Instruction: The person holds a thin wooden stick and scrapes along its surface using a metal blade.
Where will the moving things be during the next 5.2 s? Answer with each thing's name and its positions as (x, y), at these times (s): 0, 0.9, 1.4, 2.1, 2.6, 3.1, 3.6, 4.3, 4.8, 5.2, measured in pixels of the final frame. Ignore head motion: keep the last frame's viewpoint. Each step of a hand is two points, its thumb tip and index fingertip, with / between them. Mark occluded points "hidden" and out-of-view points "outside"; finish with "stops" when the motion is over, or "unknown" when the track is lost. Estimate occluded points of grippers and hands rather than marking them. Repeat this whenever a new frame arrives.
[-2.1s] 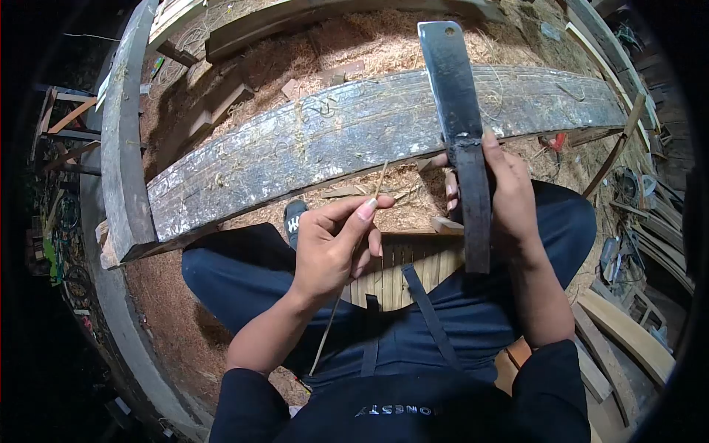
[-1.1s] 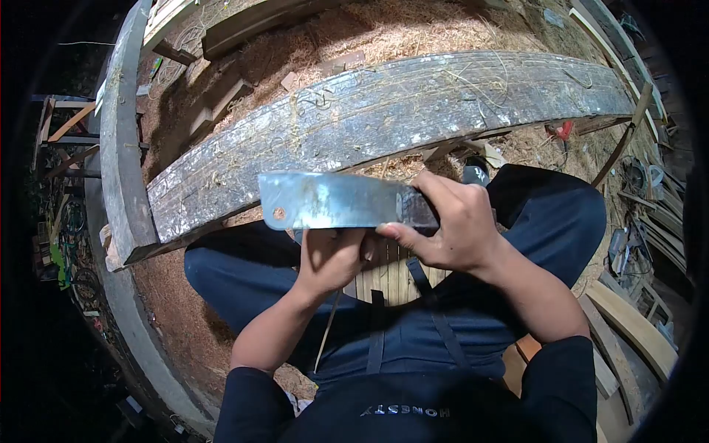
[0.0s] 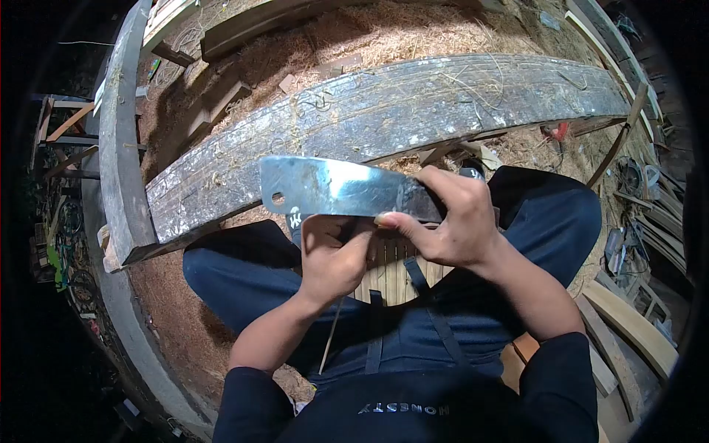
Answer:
metal cleaver with dark handle: (371, 193) (372, 195) (372, 204) (369, 210) (374, 200) (380, 185) (380, 191) (385, 180) (376, 209) (383, 187)
left hand: (373, 232)/(379, 221) (368, 227)/(376, 222) (370, 231)/(378, 229) (370, 225)/(382, 230) (377, 225)/(385, 243) (381, 221)/(390, 227) (378, 225)/(388, 233) (381, 226)/(390, 222) (381, 238)/(383, 233) (384, 236)/(391, 226)

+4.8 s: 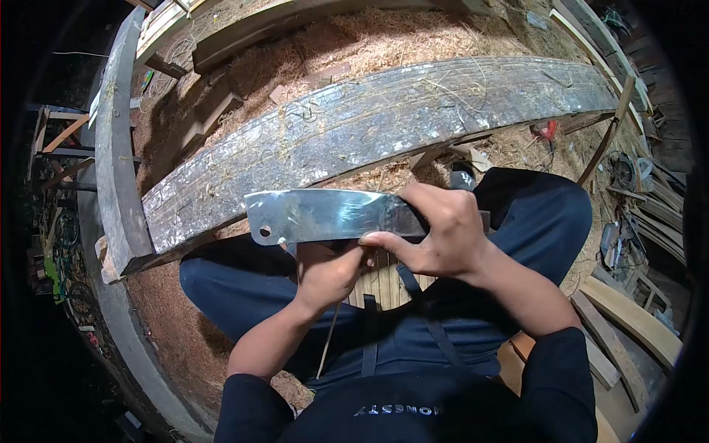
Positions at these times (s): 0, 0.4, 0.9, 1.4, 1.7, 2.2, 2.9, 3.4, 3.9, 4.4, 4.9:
metal cleaver with dark handle: (361, 215) (368, 193) (361, 209) (364, 202) (368, 193) (357, 217) (358, 211) (366, 191) (361, 210) (360, 212) (404, 129)
left hand: (369, 243)/(370, 238) (371, 241)/(378, 231) (374, 241)/(377, 232) (371, 239)/(377, 232) (369, 236)/(378, 237) (365, 235)/(377, 234) (361, 230)/(376, 235) (361, 229)/(377, 232) (363, 230)/(377, 240) (364, 230)/(375, 243) (360, 211)/(383, 219)
right hand: (368, 240)/(398, 201) (375, 229)/(402, 193) (372, 230)/(403, 196) (374, 227)/(403, 195) (373, 230)/(403, 193) (369, 237)/(401, 204) (370, 231)/(401, 200) (371, 226)/(400, 192) (373, 236)/(399, 203) (369, 231)/(402, 199) (409, 161)/(420, 160)

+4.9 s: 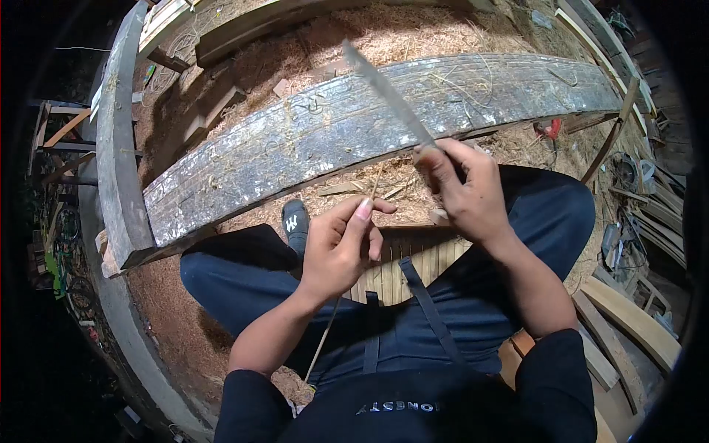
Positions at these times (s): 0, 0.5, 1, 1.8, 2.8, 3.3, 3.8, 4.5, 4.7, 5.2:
metal cleaver with dark handle: (412, 122) (393, 136) (368, 170) (370, 179) (377, 167) (374, 181) (383, 167) (382, 166) (379, 166) (376, 181)
thin wooden stick: (338, 302) (333, 277) (335, 263) (334, 268) (333, 273) stops
left hand: (366, 203)/(389, 212) (362, 179)/(381, 181) (361, 182)/(371, 209) (359, 182)/(369, 220) (359, 187)/(374, 206) (359, 182)/(373, 204) (358, 179)/(371, 193) (353, 181)/(368, 215) (353, 180)/(370, 197) (350, 181)/(367, 197)
right hand: (418, 154)/(428, 153) (412, 164)/(425, 154) (389, 194)/(395, 176) (392, 192)/(396, 178) (394, 192)/(401, 179) stops

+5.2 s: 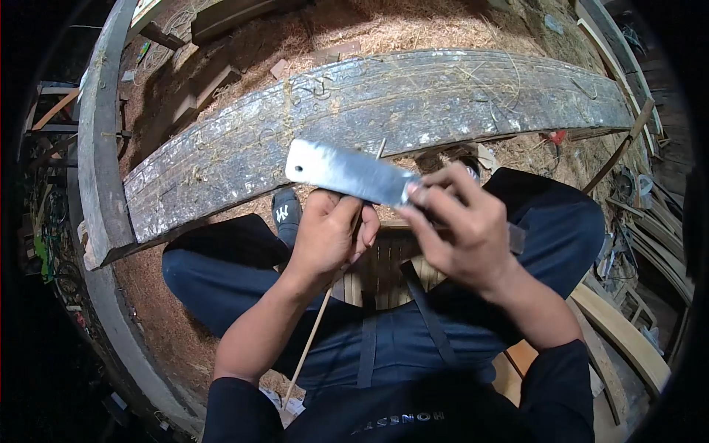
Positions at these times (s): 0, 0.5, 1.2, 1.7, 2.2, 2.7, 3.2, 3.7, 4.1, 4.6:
metal cleaver with dark handle: (391, 186) (394, 178) (397, 181) (410, 163) (409, 168) (484, 108) (445, 133) (387, 161) (390, 164) (386, 170)
thin wooden stick: (331, 288) (330, 284) (331, 283) (331, 287) (331, 286) (330, 286) (334, 278) (336, 277) (331, 272) (332, 270)
left hand: (359, 182)/(378, 202) (364, 183)/(368, 231) (362, 179)/(376, 200) (359, 177)/(378, 197) (359, 176)/(375, 198) (370, 177)/(384, 196) (372, 178)/(390, 182) (370, 183)/(382, 184) (361, 208)/(379, 212) (364, 193)/(376, 199)
right hand: (410, 206)/(420, 191) (410, 204)/(419, 190) (417, 200)/(427, 187) (422, 196)/(432, 182) (422, 200)/(433, 187) (491, 120)/(470, 128) (465, 149)/(431, 154) (423, 207)/(420, 174) (425, 211)/(422, 175) (422, 215)/(417, 166)

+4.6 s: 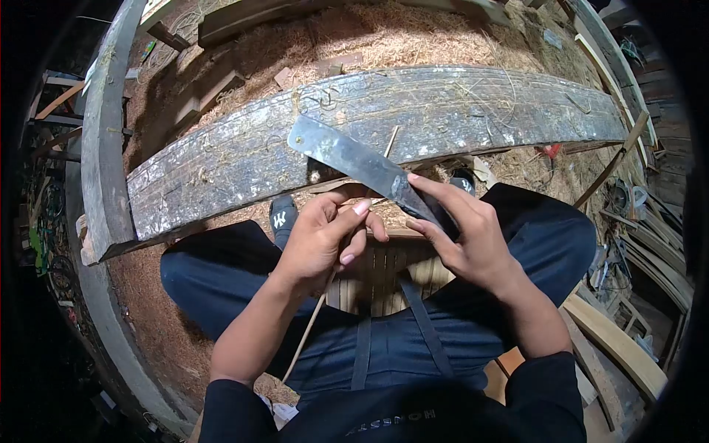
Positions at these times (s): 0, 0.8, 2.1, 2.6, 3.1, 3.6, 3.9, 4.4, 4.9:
metal cleaver with dark handle: (387, 179) (383, 193) (373, 190) (375, 185) (391, 165) (388, 184) (388, 185) (393, 160) (380, 172)
thin wooden stick: (333, 272) (330, 276) (337, 283) (339, 280) (330, 287) (343, 277) (347, 276) (344, 281) (343, 281)
left hand: (366, 200)/(377, 206) (363, 192)/(374, 214) (367, 206)/(380, 216) (365, 204)/(376, 220) (354, 207)/(375, 217) (371, 193)/(376, 232) (370, 198)/(375, 233) (371, 194)/(385, 205) (369, 197)/(378, 205)
right hand: (419, 222)/(416, 176) (425, 220)/(414, 179) (411, 230)/(393, 186) (412, 226)/(391, 183) (422, 212)/(408, 165) (415, 225)/(404, 181) (421, 218)/(404, 180) (423, 210)/(397, 174) (407, 222)/(379, 183)

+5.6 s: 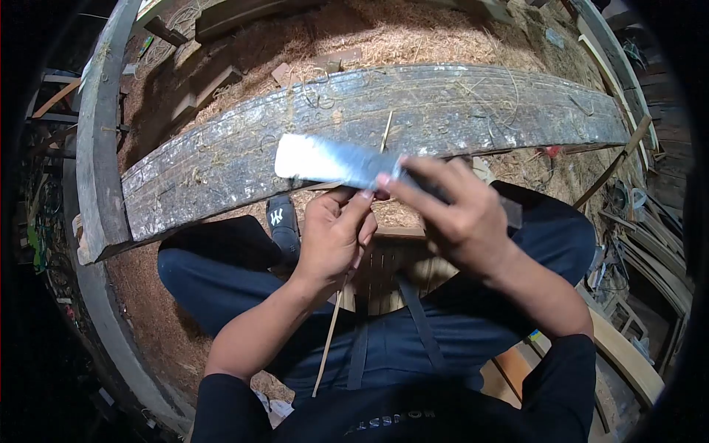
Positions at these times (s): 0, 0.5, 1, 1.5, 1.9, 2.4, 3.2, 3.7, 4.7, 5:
metal cleaver with dark handle: (385, 172) (388, 178) (384, 184) (390, 172) (385, 186) (392, 175) (407, 158) (413, 153) (403, 182) (399, 188)
left hand: (366, 187)/(383, 200) (366, 195)/(379, 207) (368, 191)/(382, 201) (362, 186)/(366, 217) (361, 188)/(376, 206) (361, 189)/(380, 199) (362, 195)/(379, 199) (358, 194)/(380, 199) (362, 199)/(374, 201) (364, 190)/(362, 223)
right hand: (417, 211)/(386, 186) (420, 211)/(391, 181) (420, 213)/(391, 181) (420, 210)/(390, 178) (420, 212)/(387, 185) (430, 198)/(397, 173) (440, 209)/(402, 177) (441, 202)/(406, 171) (435, 220)/(403, 193) (432, 219)/(401, 188)

